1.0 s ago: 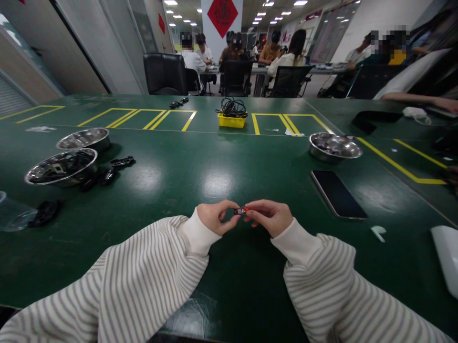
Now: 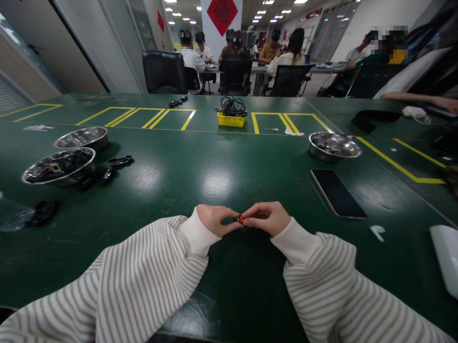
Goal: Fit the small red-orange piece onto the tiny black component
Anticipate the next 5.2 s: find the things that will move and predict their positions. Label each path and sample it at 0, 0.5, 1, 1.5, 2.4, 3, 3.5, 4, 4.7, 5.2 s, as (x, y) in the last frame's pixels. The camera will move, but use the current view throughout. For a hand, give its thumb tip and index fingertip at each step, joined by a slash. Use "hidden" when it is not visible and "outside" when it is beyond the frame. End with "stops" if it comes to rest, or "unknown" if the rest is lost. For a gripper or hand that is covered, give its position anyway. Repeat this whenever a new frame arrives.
small red-orange piece: (241, 219) (181, 168) (182, 164) (182, 164) (190, 167) (215, 184) (249, 208) (246, 209) (187, 158) (175, 160)
tiny black component: (237, 219) (177, 169) (176, 168) (188, 173) (235, 213) (235, 213) (238, 209) (240, 209) (182, 160) (167, 159)
left hand: (242, 225)/(237, 218) (183, 173)/(177, 171) (185, 170)/(174, 163) (188, 176)/(183, 173) (193, 169)/(189, 167) (245, 219)/(240, 200) (239, 213)/(237, 207) (241, 213)/(238, 207) (186, 161)/(181, 161) (171, 163)/(165, 160)
right hand: (243, 223)/(241, 217) (244, 218)/(240, 208) (246, 216)/(240, 211) (246, 215)/(240, 213) (248, 213)/(242, 213) (250, 207)/(253, 205) (248, 215)/(247, 206) (247, 212)/(243, 206) (251, 208)/(244, 198) (252, 208)/(246, 206)

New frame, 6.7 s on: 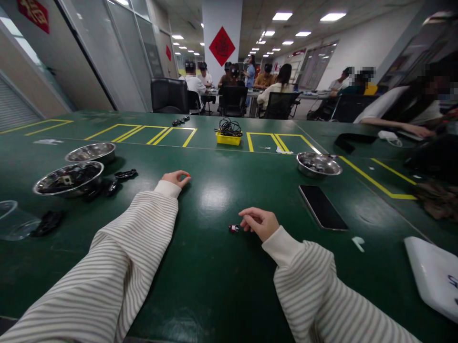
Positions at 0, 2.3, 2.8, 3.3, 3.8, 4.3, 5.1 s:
tiny black component: (233, 229) (233, 229) (233, 229) (233, 229) (238, 227) (234, 223) (238, 218)

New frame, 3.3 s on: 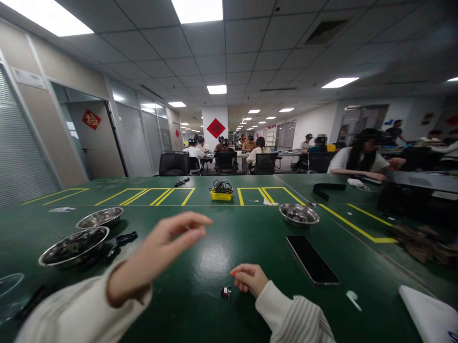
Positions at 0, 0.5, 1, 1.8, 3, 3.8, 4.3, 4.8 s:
tiny black component: (226, 293) (229, 289) (225, 284) (227, 276) (226, 273) (227, 274) (227, 275) (207, 260)
left hand: (201, 237)/(209, 225) (231, 294)/(232, 292) (224, 290)/(230, 286) (226, 279)/(229, 278) (226, 276)/(229, 274) (226, 279)/(227, 275) (227, 279)/(229, 276) (222, 277)/(232, 268)
right hand: (234, 275)/(231, 276) (233, 283)/(231, 276) (234, 286)/(232, 280) (230, 280)/(234, 279) (233, 277)/(232, 279) (235, 275)/(231, 273) (236, 277)/(231, 272) (232, 280)/(222, 271)

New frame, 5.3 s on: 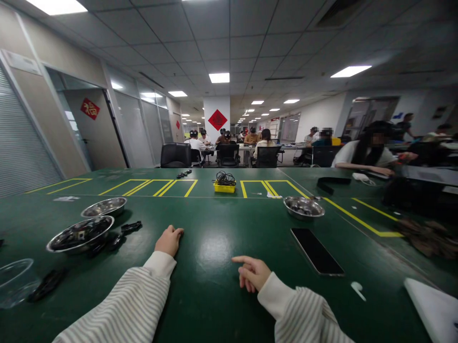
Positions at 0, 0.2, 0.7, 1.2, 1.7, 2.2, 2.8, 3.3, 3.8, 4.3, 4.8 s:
small red-orange piece: hidden hidden (192, 236) (205, 240) hidden hidden (235, 263) (236, 264) (236, 264) hidden hidden
tiny black component: (196, 239) (191, 235) (230, 267) (231, 270) (229, 267) (232, 265) (232, 263) (234, 262) (234, 264) hidden hidden
left hand: (180, 234)/(184, 231) (190, 236)/(193, 226) (232, 271)/(234, 260) (207, 240)/(209, 241) (235, 272)/(235, 254) (234, 270)/(232, 265) (234, 268)/(233, 263) (234, 266)/(236, 259) (234, 268)/(237, 257) (213, 244)/(215, 239) (192, 234)/(194, 225)
right hand: (238, 269)/(231, 261) (238, 269)/(231, 262) (241, 261)/(237, 261) (238, 257)/(235, 259) (239, 257)/(238, 256) (237, 262)/(238, 262) stops

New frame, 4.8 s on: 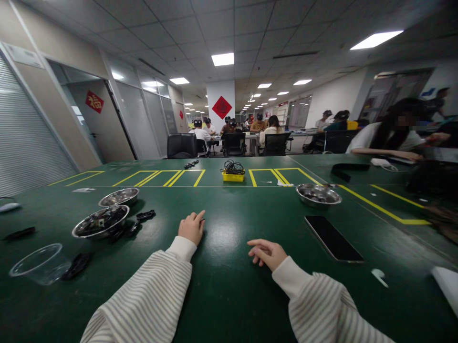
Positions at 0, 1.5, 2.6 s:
left hand: (205, 222)/(205, 214) (249, 256)/(248, 238) (245, 250)/(250, 242)

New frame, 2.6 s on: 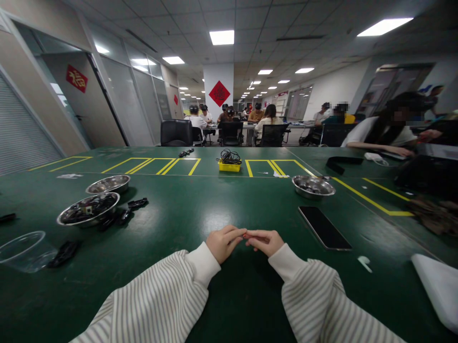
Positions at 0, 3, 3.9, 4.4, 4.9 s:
small red-orange piece: hidden (181, 203) (180, 204) (180, 204) (201, 212)
left hand: (240, 238)/(245, 231) (180, 206)/(180, 201) (225, 224)/(227, 216) (179, 207)/(177, 203) (183, 207)/(183, 205)

